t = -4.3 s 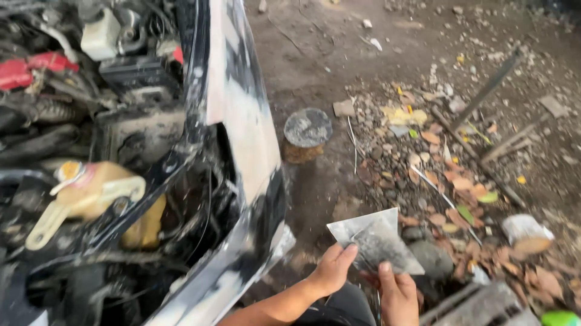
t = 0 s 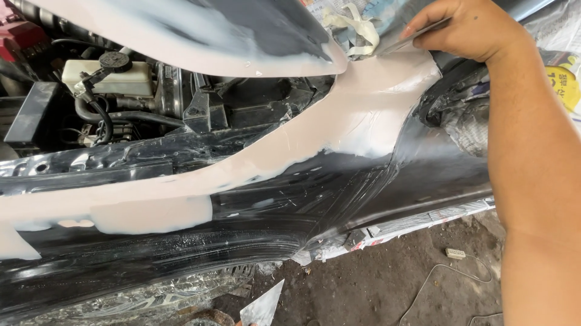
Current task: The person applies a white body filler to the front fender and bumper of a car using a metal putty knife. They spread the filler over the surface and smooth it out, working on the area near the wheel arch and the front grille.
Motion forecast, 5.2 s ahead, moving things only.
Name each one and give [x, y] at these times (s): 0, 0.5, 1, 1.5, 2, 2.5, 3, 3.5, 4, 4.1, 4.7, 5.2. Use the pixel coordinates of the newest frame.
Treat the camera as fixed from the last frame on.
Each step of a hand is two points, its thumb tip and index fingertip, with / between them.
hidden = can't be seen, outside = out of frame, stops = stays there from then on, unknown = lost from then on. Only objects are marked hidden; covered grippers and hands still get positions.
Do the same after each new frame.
triangular metal putty knife: hidden hidden [273, 301] [310, 298] [302, 313] [290, 316] [295, 323] [289, 324] [311, 308] [316, 313] outside outside
rectangular filler-coated metal spreader: [407, 39] [406, 34] [462, 73] [358, 257] [469, 119] [448, 115] [416, 136] [406, 206] [380, 272] [373, 273] [300, 281] outside
right hand: [416, 46]/[407, 32] [401, 48]/[392, 34] [454, 94]/[461, 70] [364, 265]/[357, 254] [463, 130]/[463, 125] [438, 122]/[434, 121] [411, 145]/[410, 147] [407, 218]/[403, 221] [390, 267]/[373, 252] [376, 265]/[358, 256] [309, 289]/[294, 276] outside/[261, 300]

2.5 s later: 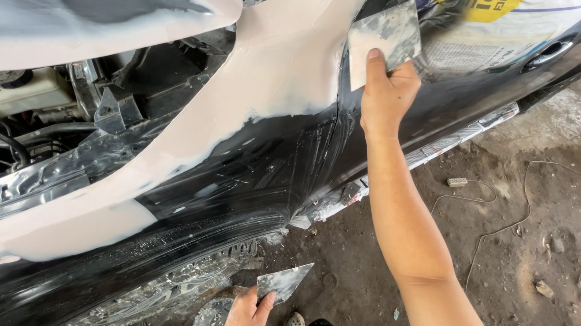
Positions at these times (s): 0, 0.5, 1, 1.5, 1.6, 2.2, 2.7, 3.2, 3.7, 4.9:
triangular metal putty knife: [283, 283] [290, 288] [286, 289] [293, 274] [296, 278] [284, 316] outside outside outside outside
rectangular filler-coated metal spreader: [385, 43] [358, 76] [367, 154] [351, 226] [347, 228] [274, 253] [240, 314] outside outside outside
left hand: [272, 294]/[273, 285] [278, 298]/[278, 290] [274, 301]/[275, 294] [269, 266]/[276, 263] [271, 268]/[279, 260] [259, 302]/[268, 295] outside outside outside outside
right hand: [376, 53]/[372, 53] [354, 88]/[356, 89] [370, 167]/[368, 170] [360, 219]/[343, 208] [348, 220]/[330, 215] [281, 259]/[270, 248] [238, 318]/[242, 278] outside outside outside

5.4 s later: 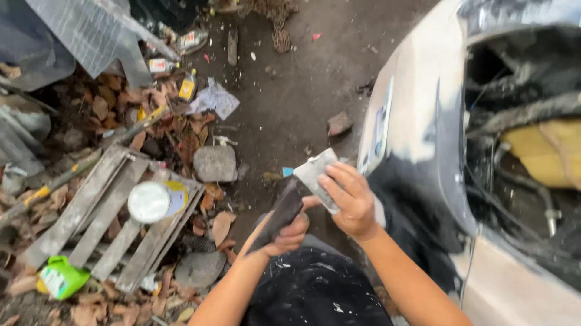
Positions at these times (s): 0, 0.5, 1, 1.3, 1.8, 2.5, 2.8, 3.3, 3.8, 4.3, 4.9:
triangular metal putty knife: [280, 216] [332, 62] [471, 66] [544, 95] outside [550, 175] [546, 175] [540, 174] [549, 169] outside outside
rectangular filler-coated metal spreader: [321, 177] [368, 81] [511, 108] [531, 133] outside outside outside outside outside outside outside
left hand: [290, 200]/[316, 202] [344, 43]/[343, 63] [453, 53]/[478, 53] [522, 80]/[556, 83] [569, 124]/outside [541, 157]/[551, 170] [537, 159]/[547, 172] [531, 159]/[541, 172] [541, 154]/[550, 170] outside outside
right hand: [326, 192]/[325, 176] [378, 85]/[395, 68] [475, 133]/[514, 102] [484, 125]/[529, 119] outside outside outside outside outside outside outside

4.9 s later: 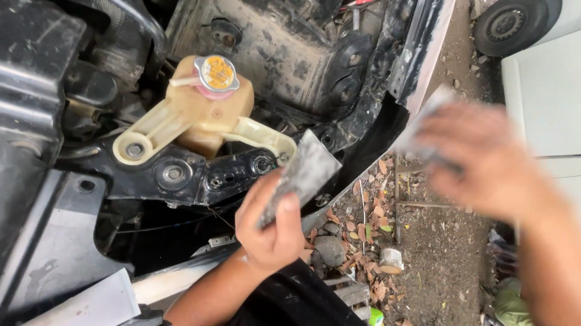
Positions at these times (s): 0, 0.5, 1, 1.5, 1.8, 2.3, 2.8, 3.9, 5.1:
triangular metal putty knife: [304, 175] [298, 197] [297, 205] [299, 209] [311, 213] [317, 218] [317, 175] [302, 192] [323, 217]
rectangular filler-coated metal spreader: [428, 129] [426, 100] [437, 99] [421, 103] [433, 98] [448, 101] [438, 101] [456, 75] [467, 123]
left hand: [293, 205]/[285, 179] [289, 210]/[288, 192] [291, 220]/[288, 203] [293, 223]/[290, 203] [301, 226]/[301, 208] [311, 233]/[312, 212] [315, 202]/[309, 173] [289, 212]/[284, 189] [315, 238]/[312, 207]
right hand: [430, 161]/[413, 143] [442, 113]/[425, 98] [452, 113]/[436, 101] [435, 115]/[426, 100] [450, 111]/[435, 101] [459, 107]/[446, 96] [445, 126]/[431, 109] [472, 92]/[451, 75] [460, 156]/[457, 140]

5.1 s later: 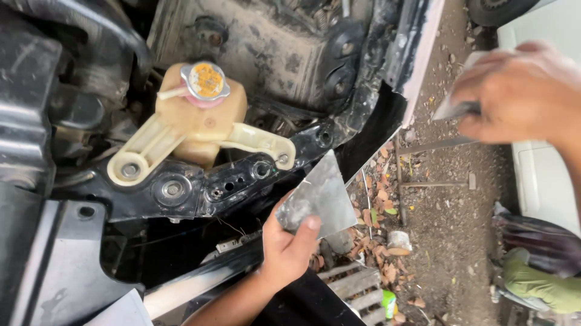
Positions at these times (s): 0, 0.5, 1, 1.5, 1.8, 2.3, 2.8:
triangular metal putty knife: [322, 199] [353, 199] [324, 204] [318, 201] [315, 200] [316, 214] [340, 278]
rectangular filler-coated metal spreader: [461, 92] [434, 217] [480, 108] [428, 60] [431, 64] [430, 163] [360, 311]
left hand: [316, 220]/[311, 191] [334, 206]/[335, 191] [313, 222]/[309, 197] [308, 213]/[307, 193] [306, 211]/[304, 191] [307, 219]/[308, 200] [327, 300]/[320, 257]
right hand: [455, 127]/[451, 111] [419, 245]/[413, 220] [477, 143]/[465, 116] [441, 75]/[425, 58] [450, 83]/[435, 68] [433, 201]/[428, 184] outside/[359, 298]

